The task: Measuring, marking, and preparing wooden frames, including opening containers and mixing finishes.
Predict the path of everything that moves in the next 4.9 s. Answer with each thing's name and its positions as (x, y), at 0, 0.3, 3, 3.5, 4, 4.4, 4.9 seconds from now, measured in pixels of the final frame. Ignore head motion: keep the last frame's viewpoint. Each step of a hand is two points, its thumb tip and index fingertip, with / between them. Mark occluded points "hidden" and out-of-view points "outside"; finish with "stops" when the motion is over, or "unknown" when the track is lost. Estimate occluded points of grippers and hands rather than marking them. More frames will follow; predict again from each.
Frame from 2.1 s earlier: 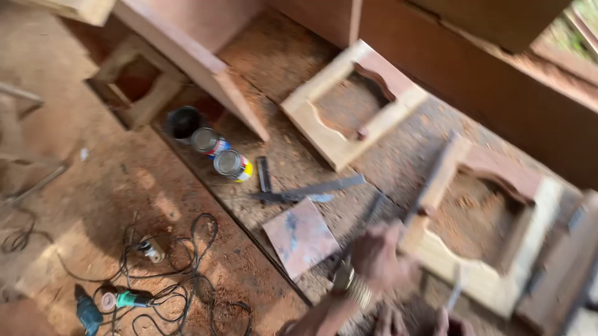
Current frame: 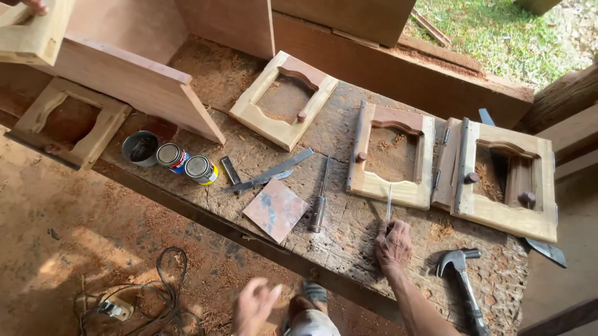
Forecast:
pale wooden door frame: (26, 26) (26, 26) (309, 243) (377, 258) (380, 260) (378, 244) (378, 244)
clear ballpoint pen: (389, 207) (392, 211) (366, 293) (427, 310) (442, 306) (347, 296) (344, 278)
wood-handled chisel: (320, 198) (325, 201) (263, 166) stops
left hand: (279, 289)/(266, 285) (330, 222)/(312, 211) unknown
right hand: (383, 221)/(392, 225) (387, 224)/(396, 227) (341, 293)/(357, 273) (404, 301)/(419, 298) (414, 293)/(444, 299) (354, 296)/(356, 283) (338, 272)/(339, 266)

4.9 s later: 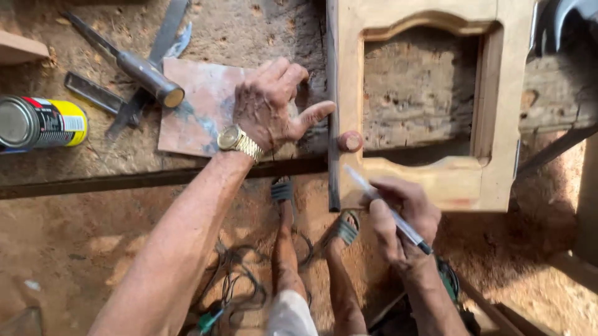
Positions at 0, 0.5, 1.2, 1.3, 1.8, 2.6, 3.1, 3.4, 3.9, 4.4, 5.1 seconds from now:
clear ballpoint pen: (389, 211) (386, 202) (380, 202) (380, 202) (380, 199) (381, 202) (385, 204) (374, 216) (370, 211) (379, 209) (374, 211)
left hand: (334, 107)/(296, 87) (334, 118)/(300, 89) (336, 122)/(300, 89) (336, 122)/(301, 90) (335, 120)/(301, 91) (337, 119)/(301, 92) (337, 119)/(302, 92) (335, 118)/(301, 92) (341, 125)/(304, 96) stops
right hand: (375, 207)/(372, 192) (364, 180)/(380, 186) (359, 181)/(377, 187) (360, 181)/(378, 186) (361, 179)/(377, 185) (360, 180)/(377, 185) (364, 181)/(379, 186) (358, 202)/(369, 199) (362, 192)/(377, 202) (368, 189)/(377, 202) (363, 192)/(377, 203)

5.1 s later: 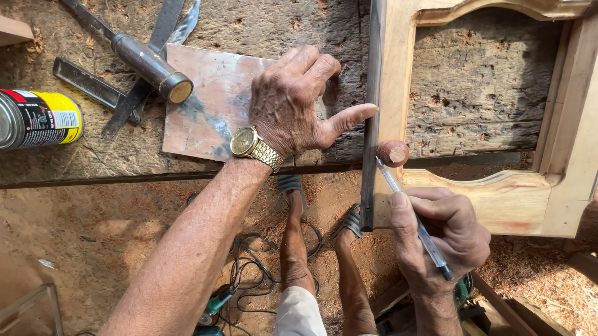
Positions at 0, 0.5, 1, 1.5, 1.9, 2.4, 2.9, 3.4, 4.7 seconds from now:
clear ballpoint pen: (414, 217) (409, 214) (390, 230) (410, 221) (409, 215) stops
right hand: (400, 194)/(418, 208) (396, 190)/(413, 208) (379, 217)/(402, 209) (403, 205)/(424, 201) (396, 189)/(413, 196) (395, 189)/(407, 199) stops

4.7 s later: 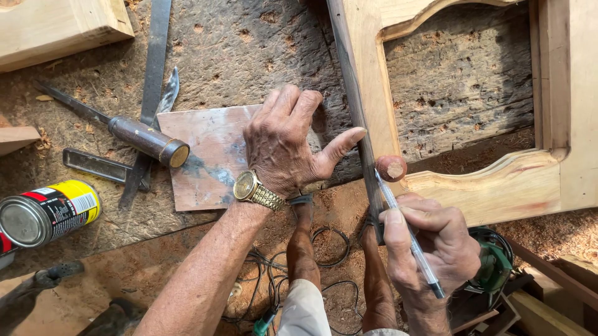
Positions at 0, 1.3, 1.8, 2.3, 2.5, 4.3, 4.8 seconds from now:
pale wooden door frame: (470, 90) (470, 90) (458, 105) (463, 124) (446, 91) (423, 17) (413, 40)
clear ballpoint pen: (409, 233) (547, 298) outside outside outside (533, 80) (508, 73)
left hand: (363, 133)/(318, 106) (353, 139)/(306, 112) (322, 117)/(294, 101) outside outside unknown
right hand: (394, 211)/(410, 217) (465, 248)/(478, 229) (520, 151)/outside (525, 145)/(589, 129) (516, 111)/(577, 93) (435, 143)/(490, 60) (467, 131)/(470, 68)

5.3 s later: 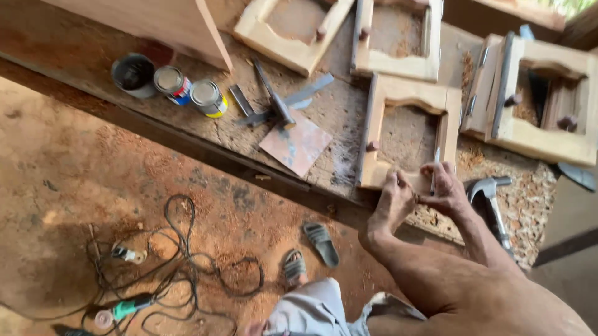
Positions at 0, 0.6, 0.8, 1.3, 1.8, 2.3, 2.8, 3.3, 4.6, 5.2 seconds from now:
pale wooden door frame: (410, 136) (413, 130) (415, 117) stops
clear ballpoint pen: (435, 171) (433, 160) (424, 146) (403, 128) stops
wood-handled chisel: (276, 96) (276, 96) (276, 96) (276, 96) (276, 96) (286, 91) (407, 83) (438, 99) (438, 112) (440, 114)
reddish wooden knob: (373, 147) (373, 147) (373, 147) (380, 134) (415, 137) stops
left hand: (270, 307)/(270, 309) (328, 206)/(320, 197) (341, 170)/(337, 160) (370, 173)/(360, 161) (308, 147)/(309, 133) (296, 108)/(298, 97) (427, 72)/(420, 62) (464, 94)/(458, 86) (472, 104)/(449, 113) (474, 104)/(452, 112)
right hand: (416, 200)/(425, 168) (417, 197)/(419, 160) (406, 173)/(412, 156) (370, 157)/(378, 149) (408, 158)/(417, 149) (436, 179)/(449, 174) (390, 149)/(382, 149) (384, 158)/(383, 165) (380, 162)/(380, 161) (381, 165)/(382, 163)

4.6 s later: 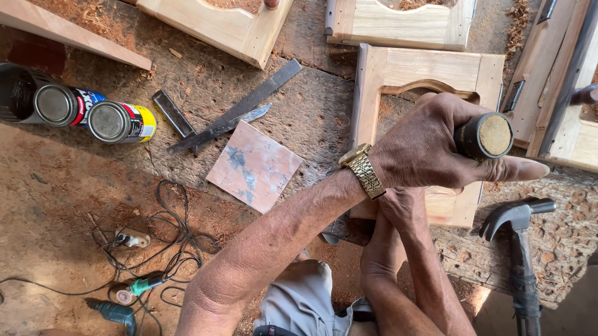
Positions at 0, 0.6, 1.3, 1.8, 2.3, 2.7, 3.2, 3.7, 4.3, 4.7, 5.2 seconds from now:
wood-handled chisel: (467, 140) (471, 144) (465, 151) (427, 152) (432, 154) (408, 154) (422, 166) (329, 156) (341, 211) (342, 202) (340, 198)
claw hammer: (521, 261) (521, 261) (521, 261) (516, 243) outside (507, 234) (525, 267) (499, 246) (492, 250) (491, 250) (495, 245)
left hand: (538, 188)/(485, 171) (543, 191)/(491, 174) (523, 194)/(470, 173) (473, 187)/(431, 177) (476, 188)/(429, 175) (446, 203)/(427, 180) (463, 196)/(448, 181) (387, 186)/(369, 156) (350, 257)/(336, 243) (347, 258)/(334, 239) (337, 239)/(321, 237)
right hand: (373, 178)/(375, 172) (375, 180)/(377, 174) (383, 187)/(385, 182) (495, 241)/(533, 246) (548, 278)/(573, 277) (487, 222)/(500, 217) (482, 245)/(496, 227) (475, 242)/(488, 252) (465, 243)/(478, 264) (467, 245)/(478, 263) (469, 245)/(481, 258)

